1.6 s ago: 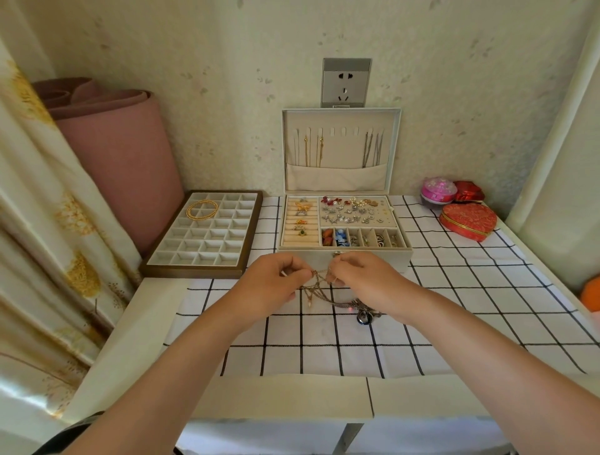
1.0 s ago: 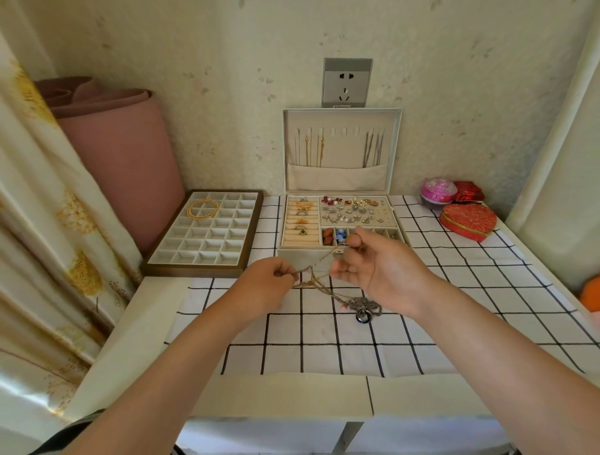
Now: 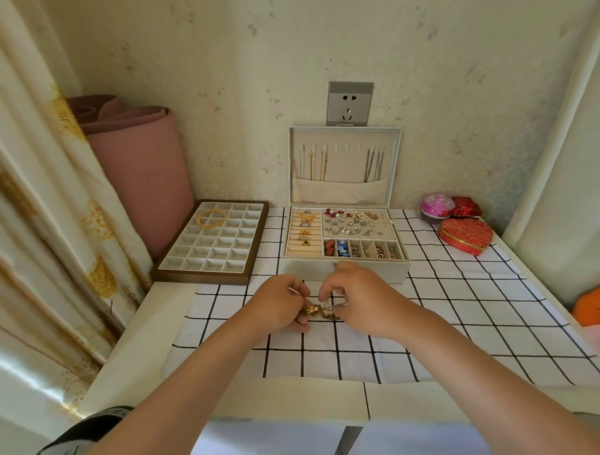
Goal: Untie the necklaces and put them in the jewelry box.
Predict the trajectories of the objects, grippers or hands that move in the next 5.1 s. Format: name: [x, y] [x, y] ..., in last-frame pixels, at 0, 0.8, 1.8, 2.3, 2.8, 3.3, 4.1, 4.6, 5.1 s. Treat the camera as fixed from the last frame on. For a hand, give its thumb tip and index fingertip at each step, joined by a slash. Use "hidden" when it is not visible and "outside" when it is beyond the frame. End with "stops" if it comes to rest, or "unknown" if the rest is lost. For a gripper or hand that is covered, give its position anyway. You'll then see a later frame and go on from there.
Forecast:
gold chain necklace with small charms: [315, 309] [323, 300] [326, 277] [330, 281] [313, 281] [315, 294] [313, 297] [309, 318] [290, 314]
silver chain necklace with ring pendant: [334, 316] [350, 324] [348, 322] [352, 323] [345, 323] [341, 328] [352, 325] [346, 322] [310, 308]
left hand: [299, 301]/[310, 295] [299, 292]/[315, 284] [300, 265]/[316, 259] [326, 264]/[336, 250] [302, 254]/[318, 265] [314, 264]/[316, 272] [262, 255]/[270, 275] [282, 300]/[277, 318] [253, 306]/[244, 310]
right hand: [330, 309]/[317, 300] [324, 301]/[333, 320] [336, 273]/[330, 271] [335, 266]/[330, 265] [322, 265]/[317, 263] [319, 281]/[316, 284] [330, 289]/[327, 291] [325, 303]/[324, 308] [320, 302]/[308, 299]

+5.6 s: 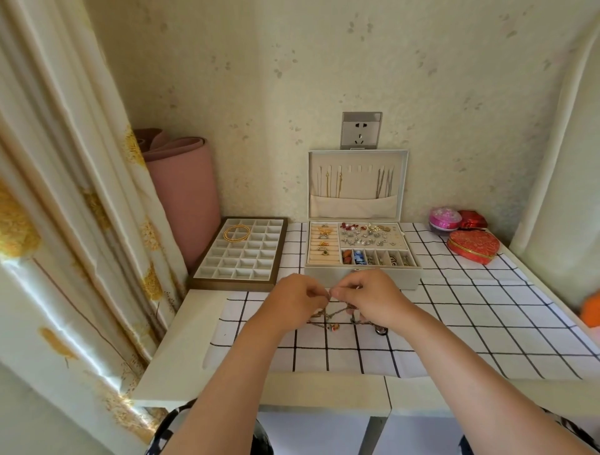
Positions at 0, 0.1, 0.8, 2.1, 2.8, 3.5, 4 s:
gold chain necklace with small charms: [330, 314] [330, 313] [330, 298] [327, 298] [336, 296] [342, 291] [342, 293]
left hand: [327, 299]/[332, 296] [318, 287]/[324, 291] [324, 275]/[329, 284] [312, 275]/[328, 272] [324, 268]/[330, 289] [307, 266]/[306, 290] [314, 266]/[318, 282]
right hand: [332, 289]/[331, 295] [340, 281]/[337, 288] [347, 266]/[344, 276] [337, 274]/[334, 284] [344, 267]/[336, 283] [355, 282]/[363, 286] [343, 267]/[355, 278]

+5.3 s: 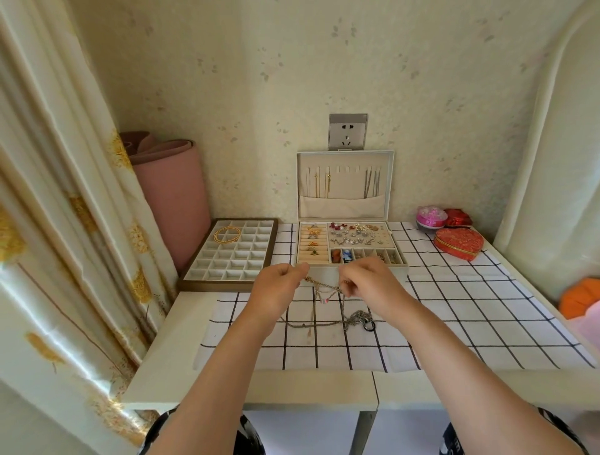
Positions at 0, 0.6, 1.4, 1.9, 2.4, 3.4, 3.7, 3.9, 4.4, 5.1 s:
gold chain necklace with small charms: [321, 289] [324, 291] [328, 280] [325, 296] [334, 304] [338, 298] [324, 287] [324, 284] [323, 285] [313, 299]
silver chain necklace with ring pendant: [353, 320] [323, 324] [351, 318] [326, 321] [327, 322] [334, 321] [340, 317] [341, 318] [342, 317] [334, 320]
left hand: [306, 261]/[295, 282] [321, 270]/[303, 289] [301, 272]/[281, 292] [317, 282]/[310, 293] [335, 291]/[320, 293] [336, 287]/[339, 282] [311, 277]/[317, 280] [312, 280]/[319, 280] [302, 282]/[306, 268] [282, 290]/[295, 295]
right hand: [338, 268]/[346, 296] [316, 311]/[317, 284] [347, 276]/[356, 278] [311, 299]/[341, 296] [323, 295]/[343, 284] [322, 279]/[319, 280] [329, 283]/[334, 279] [333, 273]/[330, 273] [333, 272]/[325, 265] [346, 293]/[337, 279]

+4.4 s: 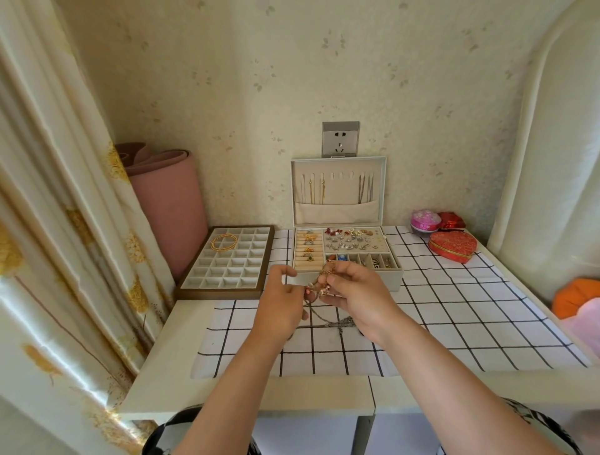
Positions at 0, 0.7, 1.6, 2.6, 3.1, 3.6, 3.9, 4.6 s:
gold chain necklace with small charms: [319, 291] [309, 304] [343, 300] [372, 308] [387, 322] [406, 318] [417, 316] [417, 316]
silver chain necklace with ring pendant: [337, 322] [330, 325] [339, 331] [339, 331] [339, 331] [339, 331] [336, 338] [327, 327]
left hand: [297, 288]/[301, 274] [278, 296]/[291, 301] [330, 310]/[337, 306] [365, 309]/[370, 309] [354, 315]/[348, 327] [337, 311]/[348, 309] [317, 317]/[329, 315] [321, 289]/[322, 272]
right hand: [327, 278]/[320, 271] [341, 298]/[332, 284] [356, 278]/[342, 255] [376, 308]/[379, 314] [412, 312]/[416, 308] [375, 313]/[359, 309] [342, 329]/[339, 319] [315, 279]/[309, 269]

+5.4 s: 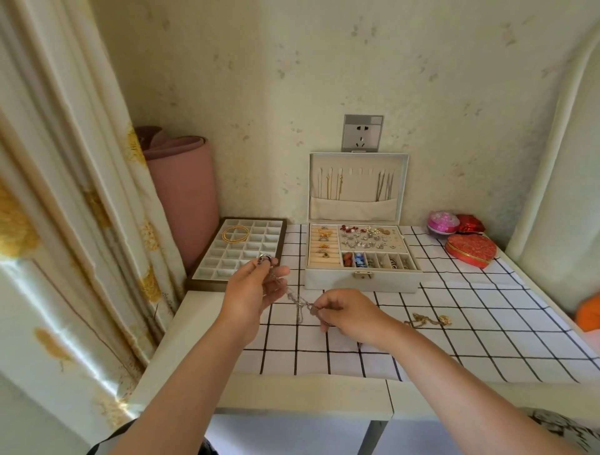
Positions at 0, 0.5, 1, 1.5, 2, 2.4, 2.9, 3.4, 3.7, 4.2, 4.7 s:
silver chain necklace with ring pendant: [300, 303] [298, 322] [303, 322] [329, 313] [317, 306] [321, 314] [324, 314] [323, 312] [327, 321] [332, 312] [333, 309]
left hand: [267, 260]/[278, 261] [259, 279]/[269, 278] [262, 311]/[284, 312] [331, 316]/[329, 313] [304, 288]/[313, 301] [305, 285]/[310, 295] [322, 281]/[333, 288] [304, 274]/[315, 279] [304, 273]/[312, 278] [302, 273]/[307, 269] [304, 288]/[321, 283]
right hand: [316, 312]/[312, 315] [323, 333]/[329, 326] [323, 341]/[318, 313] [325, 330]/[323, 309] [337, 326]/[335, 312] [352, 331]/[350, 328] [323, 329]/[321, 314] [327, 302]/[327, 311] [324, 311]/[325, 316] [334, 290]/[323, 294] [335, 296]/[335, 312]

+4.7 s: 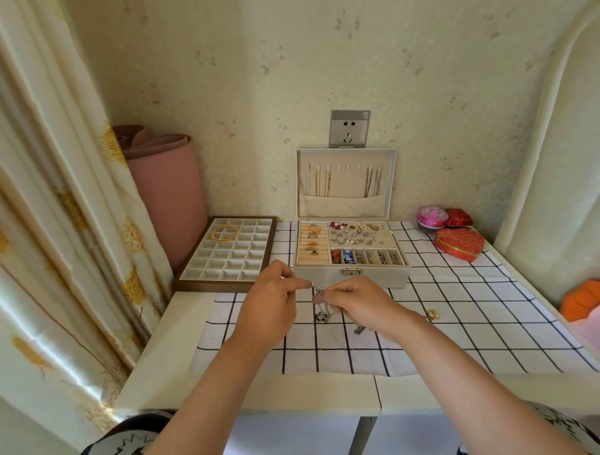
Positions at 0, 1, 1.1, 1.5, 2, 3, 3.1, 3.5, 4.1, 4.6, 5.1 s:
left hand: [292, 286]/[309, 281] [318, 294]/[319, 296] [317, 296]/[317, 298] [319, 296]/[319, 298] [325, 291]/[322, 297] [326, 293]/[328, 289] [322, 297]/[325, 296] [324, 287]/[323, 288] [314, 285]/[318, 296] [300, 280]/[305, 287] [278, 251]/[299, 253]
right hand: [322, 293]/[322, 309] [321, 287]/[315, 306] [319, 290]/[316, 310] [322, 285]/[324, 302] [325, 284]/[321, 292] [328, 283]/[327, 298] [330, 280]/[326, 293] [326, 284]/[322, 293] [323, 290]/[322, 293] [333, 286]/[332, 296] [331, 282]/[337, 298]

